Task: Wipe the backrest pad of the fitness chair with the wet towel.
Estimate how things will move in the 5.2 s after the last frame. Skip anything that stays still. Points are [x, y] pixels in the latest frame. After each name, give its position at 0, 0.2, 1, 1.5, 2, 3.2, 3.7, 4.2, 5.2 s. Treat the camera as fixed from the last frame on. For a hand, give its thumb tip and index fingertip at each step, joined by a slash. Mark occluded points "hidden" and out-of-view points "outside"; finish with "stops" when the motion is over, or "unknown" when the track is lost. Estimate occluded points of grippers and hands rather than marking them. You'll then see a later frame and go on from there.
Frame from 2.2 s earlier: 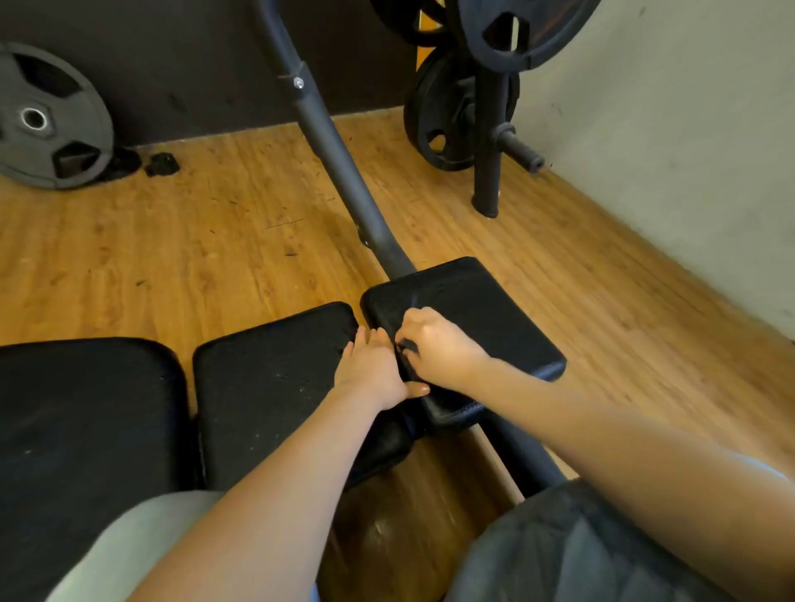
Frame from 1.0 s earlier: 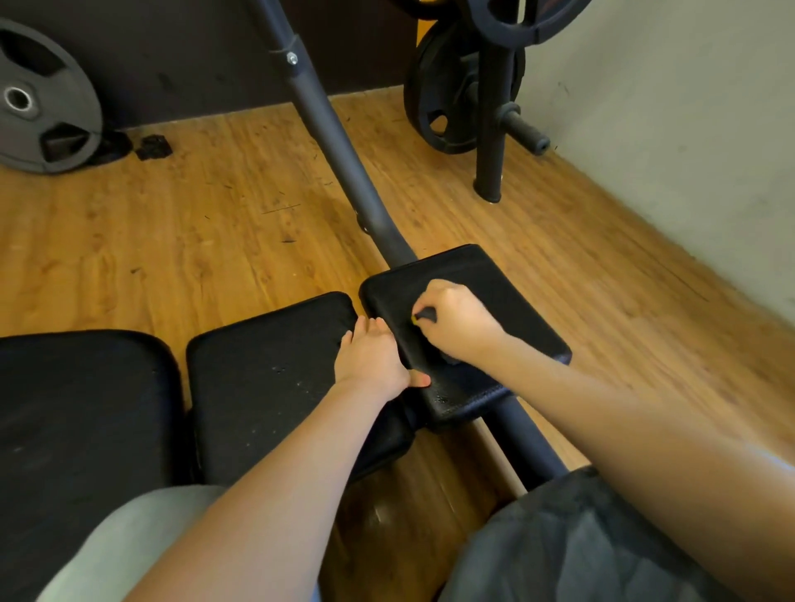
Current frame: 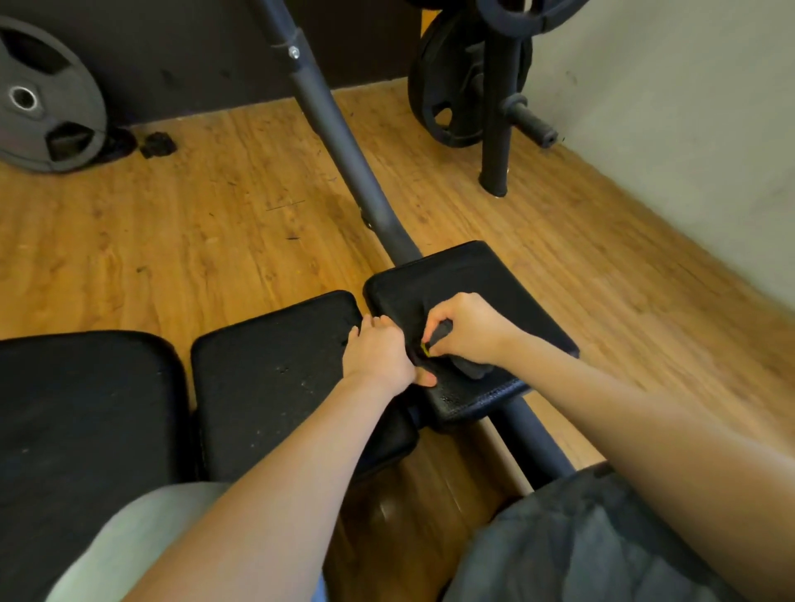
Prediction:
dark gray towel with yellow edge: [452, 346] [539, 321] [529, 324] [525, 337] [470, 362] [538, 351] [558, 360] [499, 339] [481, 342]
left hand: [434, 377]/[384, 317] [434, 376]/[382, 310] [438, 391]/[384, 309] [440, 403]/[390, 313] stops
right hand: [427, 351]/[424, 344] [520, 313]/[517, 308] [535, 306]/[527, 310] [518, 333]/[514, 331] [463, 359]/[461, 363] [530, 337]/[521, 337] [548, 333]/[546, 337] [499, 332]/[492, 331] [477, 329]/[468, 329]

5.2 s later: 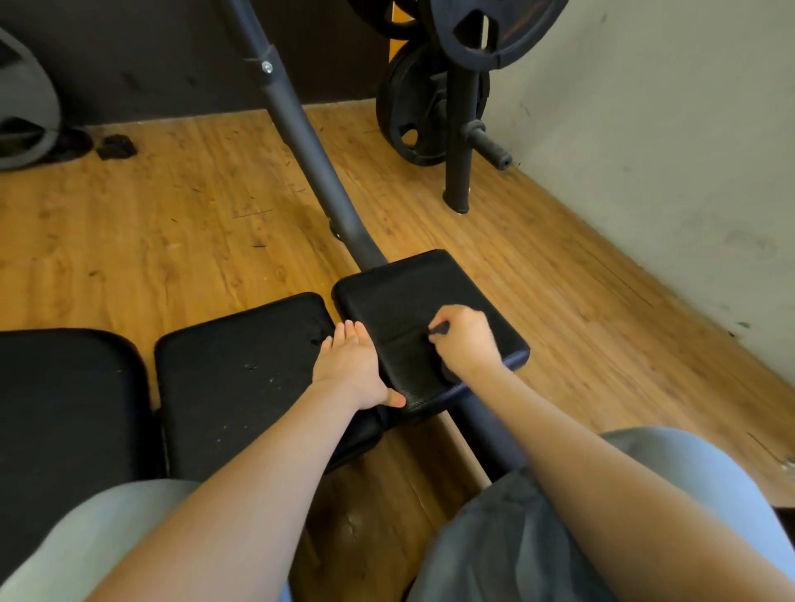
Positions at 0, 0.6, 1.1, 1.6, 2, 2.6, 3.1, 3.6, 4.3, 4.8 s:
dark gray towel with yellow edge: [442, 340] [471, 327] [421, 325] [392, 331] [387, 281] [380, 300] [374, 289] [372, 281] [392, 353] [392, 357]
right hand: [439, 328]/[431, 328] [468, 312]/[466, 309] [420, 315]/[413, 310] [387, 324]/[376, 309] [381, 278]/[380, 261] [380, 305]/[368, 286] [373, 289]/[360, 273] [372, 277]/[363, 260] [394, 348]/[366, 331] [397, 345]/[375, 316]

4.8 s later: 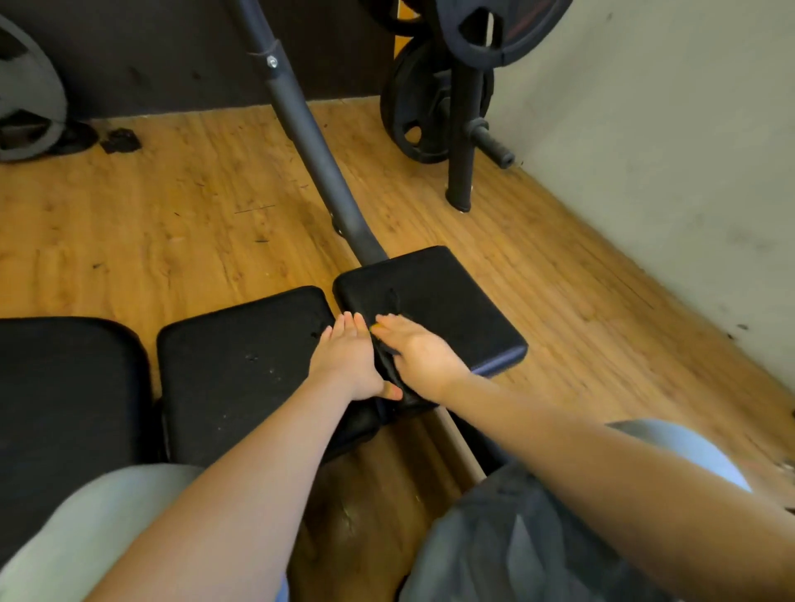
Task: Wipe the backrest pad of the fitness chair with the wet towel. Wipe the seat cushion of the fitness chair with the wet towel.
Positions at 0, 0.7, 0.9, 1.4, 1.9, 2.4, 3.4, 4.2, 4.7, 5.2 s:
dark gray towel with yellow edge: [390, 351] [437, 304] [403, 271] [434, 282] [445, 275] [453, 292] [393, 332] [378, 327] [400, 370] [324, 276]
left hand: [404, 390]/[357, 306] [403, 389]/[355, 305] [402, 392]/[355, 306] [403, 392]/[356, 306] [402, 390]/[355, 304] [404, 391]/[356, 306] [364, 359]/[312, 292] [266, 393]/[217, 316] [254, 392]/[201, 317] [262, 410]/[229, 320]
right hand: [395, 339]/[375, 311] [447, 306]/[423, 281] [408, 271]/[399, 251] [438, 284]/[427, 263] [449, 274]/[438, 258] [459, 297]/[439, 279] [396, 327]/[378, 302] [379, 328]/[361, 302] [401, 372]/[372, 366] [318, 281]/[312, 273]

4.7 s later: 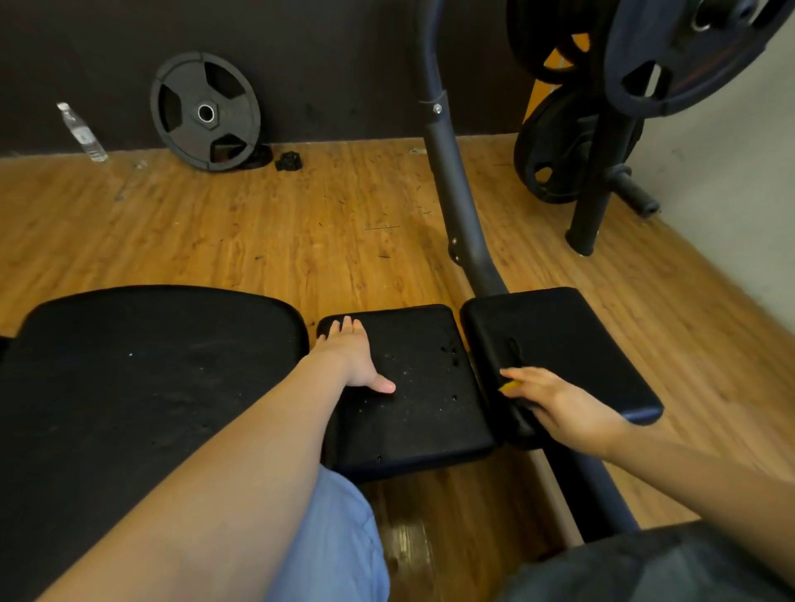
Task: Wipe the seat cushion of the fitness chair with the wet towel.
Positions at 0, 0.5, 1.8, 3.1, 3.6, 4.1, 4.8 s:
dark gray towel with yellow edge: [522, 400] [461, 298] [444, 305] [429, 310] [433, 381] [424, 395] [412, 366]
left hand: [389, 387]/[355, 315] [395, 405]/[377, 322] [385, 409]/[370, 327] [375, 407]/[358, 327] [380, 402]/[362, 323] [375, 408]/[356, 326] [357, 444]/[333, 349]
right hand: [523, 402]/[494, 390] [456, 302]/[450, 294] [448, 307]/[436, 302] [431, 305]/[426, 303] [432, 374]/[417, 371] [425, 388]/[410, 388] [409, 361]/[398, 365]

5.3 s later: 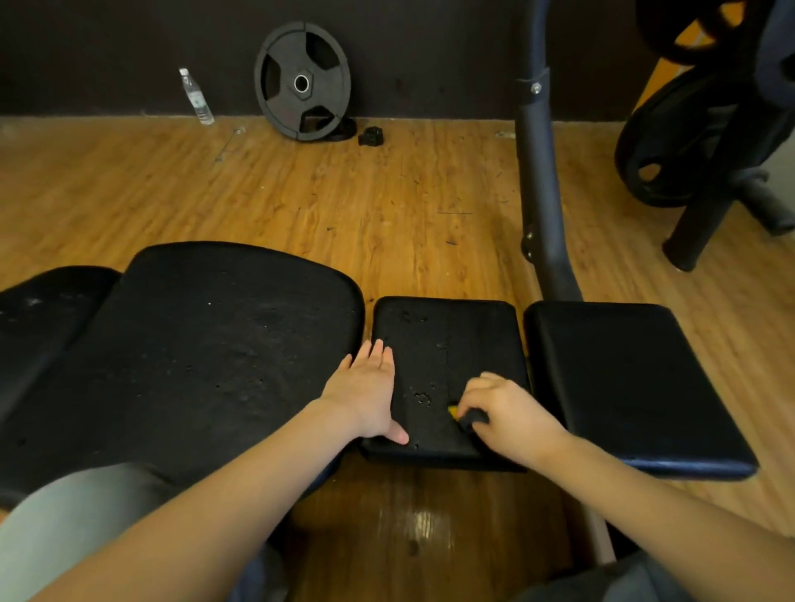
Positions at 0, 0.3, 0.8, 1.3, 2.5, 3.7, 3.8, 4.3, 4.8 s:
dark gray towel with yellow edge: [470, 418] [474, 323] [459, 330] [470, 404] [432, 300] [406, 349] [410, 393] [417, 331] [380, 415]
left hand: [409, 431]/[392, 340] [396, 454]/[378, 358] [390, 444]/[377, 358] [387, 438]/[374, 368] [388, 430]/[374, 363] [388, 431]/[372, 363] [388, 433]/[372, 363] [388, 436]/[361, 360] [390, 435]/[349, 350]
right hand: [469, 416]/[453, 416] [474, 315]/[464, 317] [460, 323]/[444, 326] [467, 395]/[450, 397] [428, 294]/[421, 290] [397, 335]/[393, 339] [404, 379]/[394, 386] [410, 323]/[396, 317] [387, 410]/[369, 410]

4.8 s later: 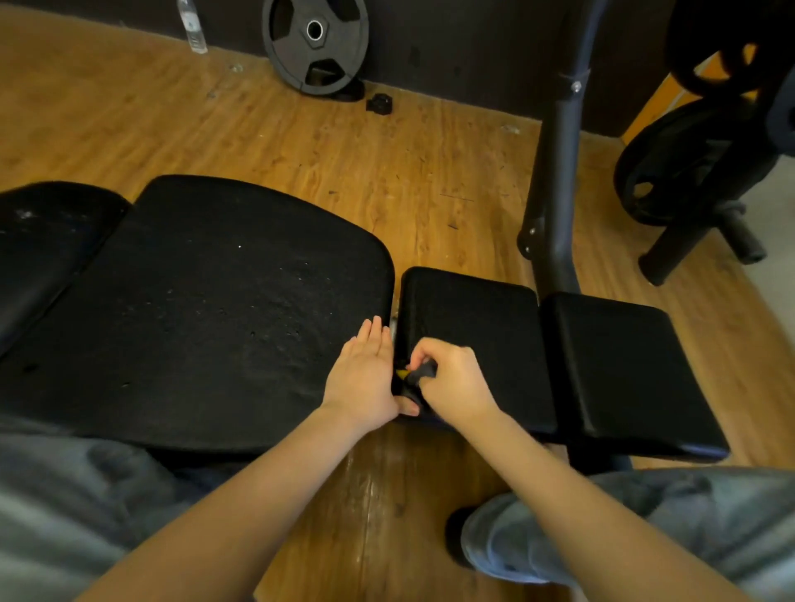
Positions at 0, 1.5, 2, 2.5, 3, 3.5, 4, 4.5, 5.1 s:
dark gray towel with yellow edge: [419, 377] [517, 311] [476, 308] [459, 304] [525, 333] [505, 336] [430, 334] [445, 334] [499, 355]
left hand: [423, 398]/[387, 312] [424, 396]/[404, 320] stops
right hand: [424, 374]/[411, 372] [520, 300]/[510, 294] [484, 302]/[472, 296] [464, 292]/[453, 282] [531, 328]/[519, 320] [511, 326]/[499, 323] [435, 324]/[422, 317] [451, 321]/[435, 314] [502, 349]/[488, 342]

